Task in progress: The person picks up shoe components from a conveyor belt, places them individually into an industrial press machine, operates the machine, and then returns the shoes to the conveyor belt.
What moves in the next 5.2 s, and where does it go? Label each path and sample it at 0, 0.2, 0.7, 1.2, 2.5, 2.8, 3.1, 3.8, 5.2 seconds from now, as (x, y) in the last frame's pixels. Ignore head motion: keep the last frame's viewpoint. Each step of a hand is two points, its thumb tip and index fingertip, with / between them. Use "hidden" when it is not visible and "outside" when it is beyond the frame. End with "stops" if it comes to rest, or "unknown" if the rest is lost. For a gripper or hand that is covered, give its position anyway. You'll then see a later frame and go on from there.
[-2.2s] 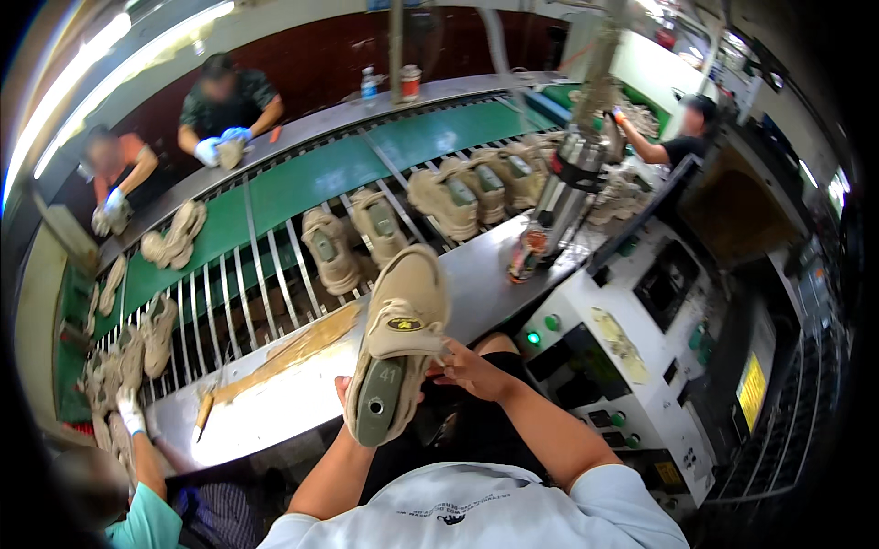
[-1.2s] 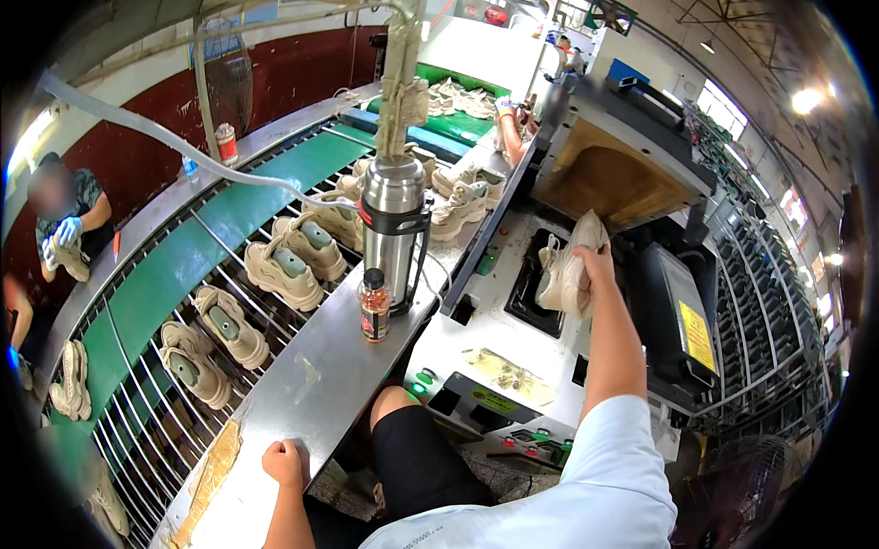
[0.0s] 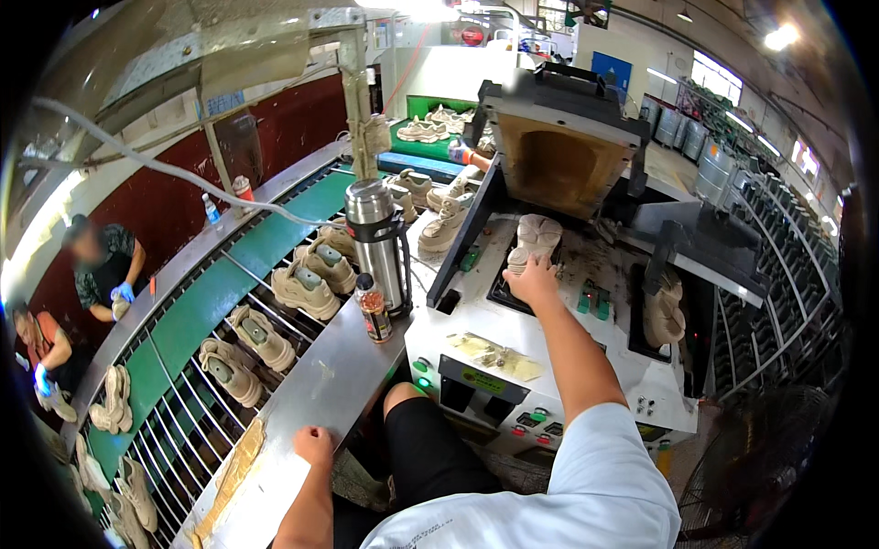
beige sneaker on a green last: (663, 307) (663, 307) (657, 300) (682, 301) (222, 474) (223, 428) (211, 399) (216, 388) (216, 388)
beige sneaker on a green last: hidden hidden hidden hidden (156, 350) (156, 350) (156, 350) (156, 350) (169, 389)
left hand: (314, 431)/(311, 433) (378, 400)/(370, 394) (387, 395)/(402, 393) (352, 483)/(358, 480) (244, 493)/(231, 497) (234, 435)/(218, 440) (230, 405)/(213, 411) (165, 391)/(178, 395) (172, 420)/(176, 418)
right hand: (502, 274)/(528, 251) (537, 311)/(551, 288) (647, 303)/(672, 288) (660, 327)/(688, 325) (384, 477)/(368, 462) (409, 471)/(404, 460) (350, 460)/(347, 456) (269, 438)/(267, 433) (265, 442)/(262, 437)

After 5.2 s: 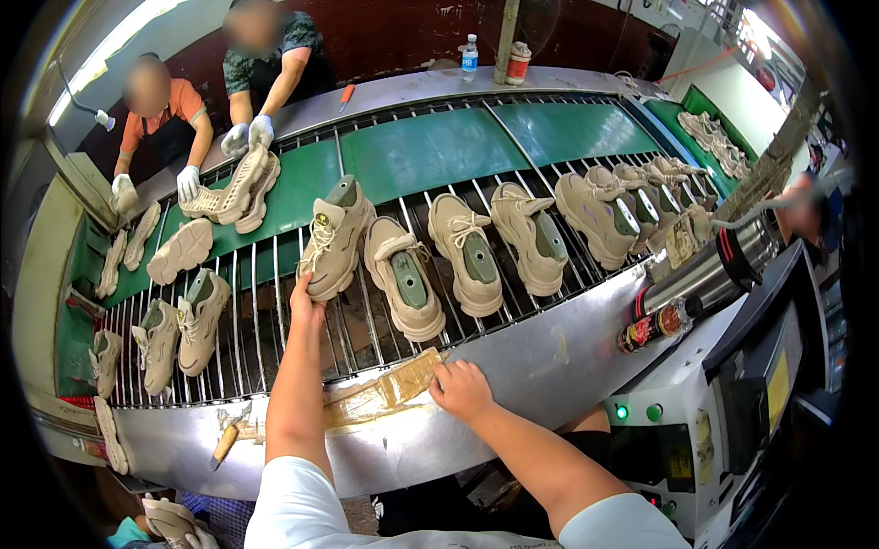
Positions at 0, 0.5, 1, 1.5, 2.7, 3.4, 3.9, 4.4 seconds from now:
beige sneaker on a green last: (335, 239) (337, 407) (522, 513) (632, 547) (768, 479) hidden hidden hidden
left hand: (307, 271)/(311, 267) (279, 452)/(284, 424) (417, 485)/(448, 465) (631, 482)/(634, 466) (492, 414)/(487, 415) (601, 474)/(597, 469) (643, 522)/(636, 520) (412, 427)/(414, 428)
right hand: (437, 380)/(437, 372) (433, 377)/(435, 371) (532, 502)/(500, 514) (626, 524)/(594, 521) (768, 471)/(783, 465) (738, 525)/(743, 524) outside (736, 410)/(759, 397)

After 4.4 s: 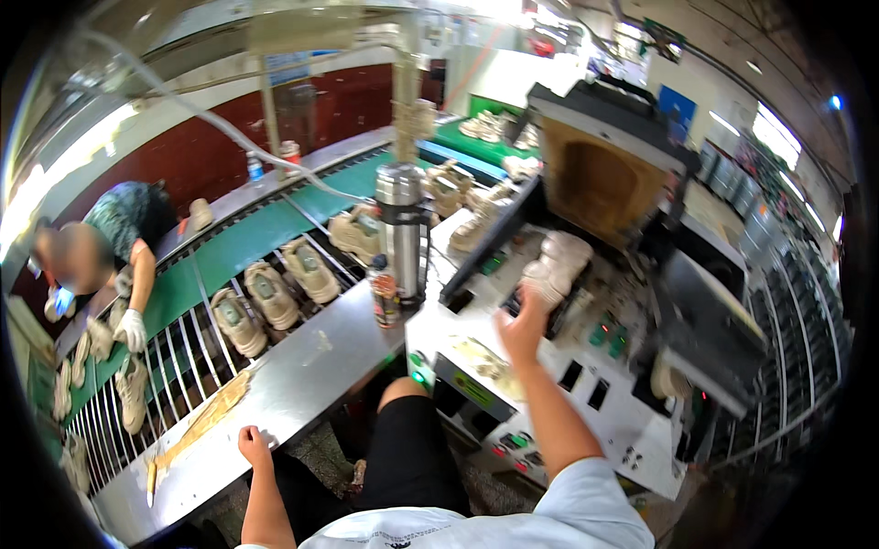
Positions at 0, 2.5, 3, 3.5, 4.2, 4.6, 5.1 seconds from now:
beige sneaker on a green last: (554, 270) (215, 435) (214, 436) (229, 418) (237, 344) (228, 331) (240, 323)
left hand: (257, 422)/(261, 425) (237, 457)/(210, 451) (238, 457)/(210, 452) (250, 443)/(218, 436) (250, 357)/(228, 349) (252, 357)/(234, 353) (279, 454)/(272, 445)

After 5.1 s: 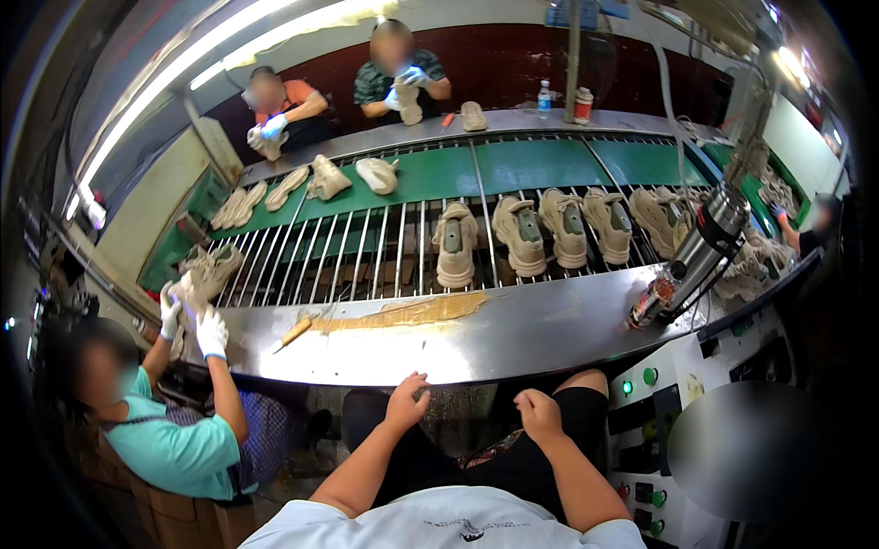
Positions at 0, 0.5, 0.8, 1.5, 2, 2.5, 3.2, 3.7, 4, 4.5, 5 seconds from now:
beige sneaker on a green last: (328, 177) (328, 177) (328, 177) (333, 176) (332, 174) (336, 191) (342, 262) (429, 363) (451, 394) (503, 417) (501, 415)
left hand: (426, 393)/(426, 381) (347, 299)/(350, 301) (333, 238)/(333, 240) (328, 204)/(318, 203) (329, 202)/(322, 205) (337, 222)/(336, 230) (322, 276)/(320, 287) (413, 406)/(404, 406) (444, 448)/(431, 446) (480, 411)/(479, 390) (463, 409)/(449, 410)
right hand: (522, 397)/(520, 401) (509, 340)/(511, 336) (532, 342)/(535, 344) (538, 356)/(543, 361) (538, 353)/(540, 356) (529, 357)/(537, 360) (511, 344)/(515, 342) (485, 369)/(464, 372) (489, 392)/(454, 393) (541, 422)/(495, 418) (535, 421)/(491, 416)

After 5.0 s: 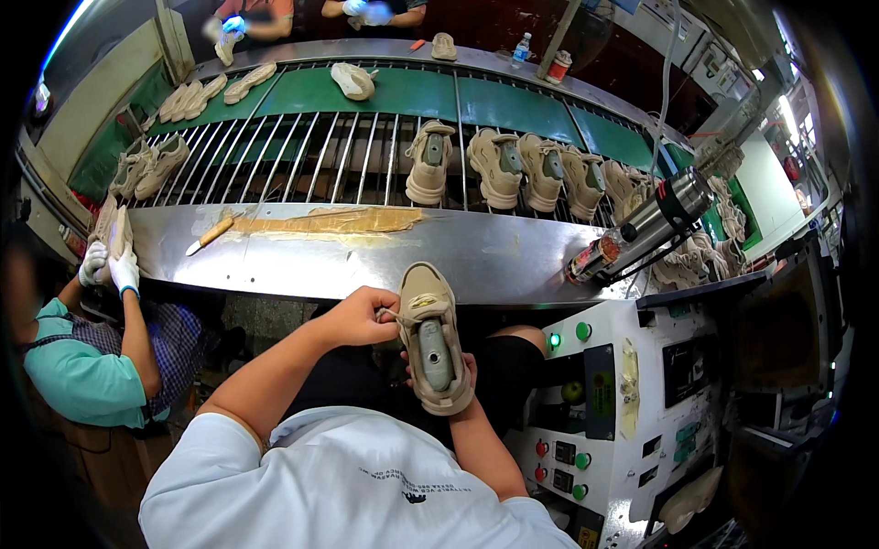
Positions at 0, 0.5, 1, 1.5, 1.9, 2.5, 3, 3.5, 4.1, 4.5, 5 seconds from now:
beige sneaker on a green last: (691, 498) (691, 498) (691, 498) (691, 498) (691, 498) (691, 498) (691, 498) (693, 506) (700, 517) (659, 483) (324, 241)
beige sneaker on a green last: (434, 338) (415, 343) (602, 381) (711, 379) (699, 375) (703, 363) (702, 368) (702, 368) hidden hidden hidden
left hand: (395, 324)/(379, 323) (399, 297)/(401, 295) (396, 257)/(387, 257) (395, 263)/(391, 265) (393, 268)/(390, 270) (395, 262)/(394, 261) (434, 254)/(427, 238) (532, 315)/(537, 322) (421, 276)/(423, 279) (490, 371)/(509, 350) (301, 274)/(304, 250)
right hand: (466, 353)/(420, 340) (455, 368)/(422, 349) (619, 423)/(608, 386) (726, 373)/(740, 386) (714, 359)/(727, 376) (698, 349)/(710, 364) (678, 464)/(693, 465) (688, 499)/(692, 510) (676, 513)/(687, 531) (609, 455)/(634, 451) (406, 337)/(408, 303)

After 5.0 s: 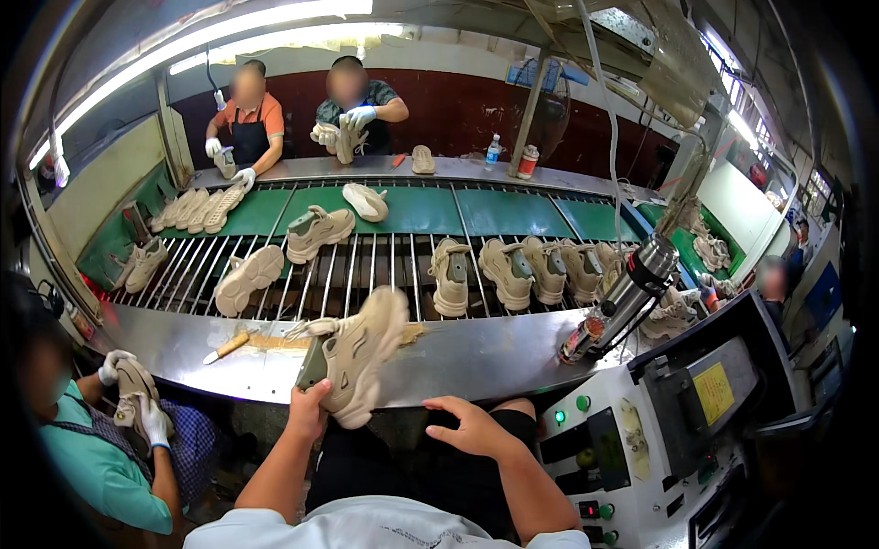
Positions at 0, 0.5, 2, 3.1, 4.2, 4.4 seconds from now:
beige sneaker on a green last: (352, 357) (366, 322) (385, 276) (385, 276) hidden hidden
beige sneaker on a green last: (319, 232) (319, 232) (331, 233) (593, 439) (744, 507) (739, 509)
left hand: (335, 385)/(333, 365) (366, 344)/(348, 325) (329, 248)/(316, 238) (487, 452)/(499, 421) (440, 372)/(432, 376) (435, 373)/(428, 368)
right hand: (434, 430)/(432, 403) (512, 414)/(537, 403) (525, 419)/(539, 417) (532, 459)/(552, 432) (740, 506)/(757, 510) (736, 503)/(751, 505)

